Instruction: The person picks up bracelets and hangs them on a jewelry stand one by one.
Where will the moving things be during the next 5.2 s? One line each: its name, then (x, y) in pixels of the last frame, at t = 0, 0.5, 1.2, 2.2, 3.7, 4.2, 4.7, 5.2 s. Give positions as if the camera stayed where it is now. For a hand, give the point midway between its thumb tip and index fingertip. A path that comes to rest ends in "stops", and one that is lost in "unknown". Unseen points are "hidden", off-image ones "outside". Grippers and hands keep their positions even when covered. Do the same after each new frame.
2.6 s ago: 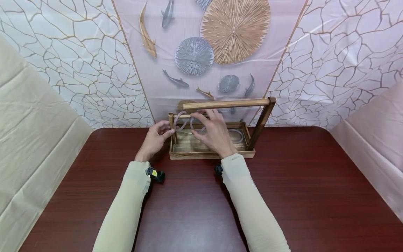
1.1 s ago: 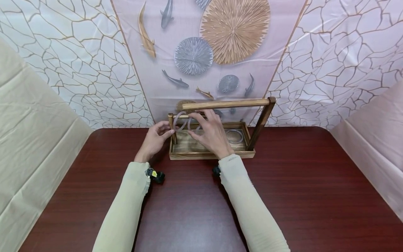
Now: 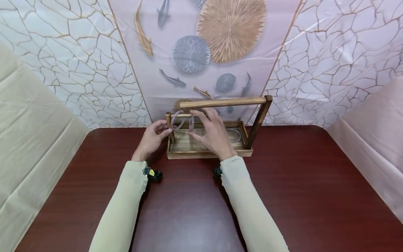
left hand: (176, 127) (176, 128) (176, 128) (176, 127) (174, 126) (172, 127) (172, 132) (177, 135)
right hand: (194, 123) (197, 123) (203, 124) (213, 129) (239, 131) (251, 129) (258, 130) (264, 128)

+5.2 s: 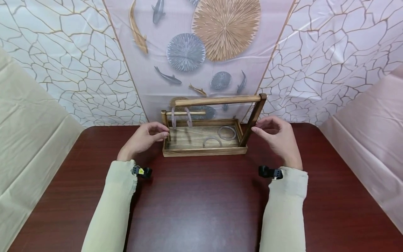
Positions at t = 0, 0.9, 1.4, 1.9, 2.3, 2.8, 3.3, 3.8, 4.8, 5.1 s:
left hand: (173, 133) (184, 136) (193, 138) (202, 141) (209, 140) (216, 142) (220, 142) stops

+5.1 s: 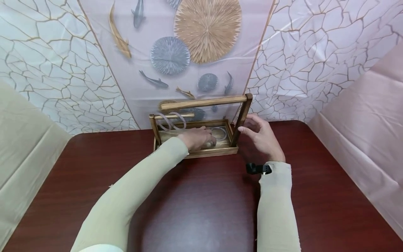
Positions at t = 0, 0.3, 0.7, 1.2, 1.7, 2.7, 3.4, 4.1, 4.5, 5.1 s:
pale lilac bangle: (206, 143) (205, 143) (205, 142) (205, 141) (206, 140) (207, 139) (205, 138) (200, 135) (201, 133) (194, 132)
left hand: (212, 144) (211, 145) (211, 145) (211, 142) (212, 142) (214, 140) (213, 138) (210, 137) (207, 133) (201, 133)

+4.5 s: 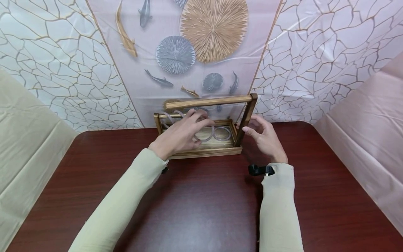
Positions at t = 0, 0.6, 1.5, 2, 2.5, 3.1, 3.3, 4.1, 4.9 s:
pale lilac bangle: (205, 132) (198, 132) (189, 130) (182, 131) (180, 130) (171, 127) (168, 126) (164, 123) (157, 120)
left hand: (211, 133) (205, 132) (197, 131) (191, 132) (188, 131) (180, 128) (176, 127) (171, 124) (165, 120)

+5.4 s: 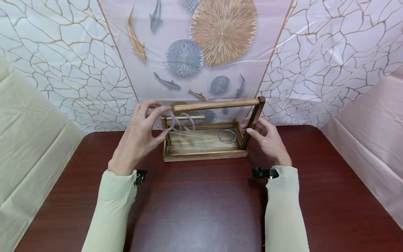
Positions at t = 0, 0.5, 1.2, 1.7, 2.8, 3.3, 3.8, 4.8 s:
pale lilac bangle: (165, 121) (165, 120) (171, 116) (175, 115) (179, 116) (183, 114) (186, 114) (194, 112)
left hand: (173, 121) (174, 120) (180, 116) (184, 114) (187, 117) (192, 115) (194, 114) (201, 114)

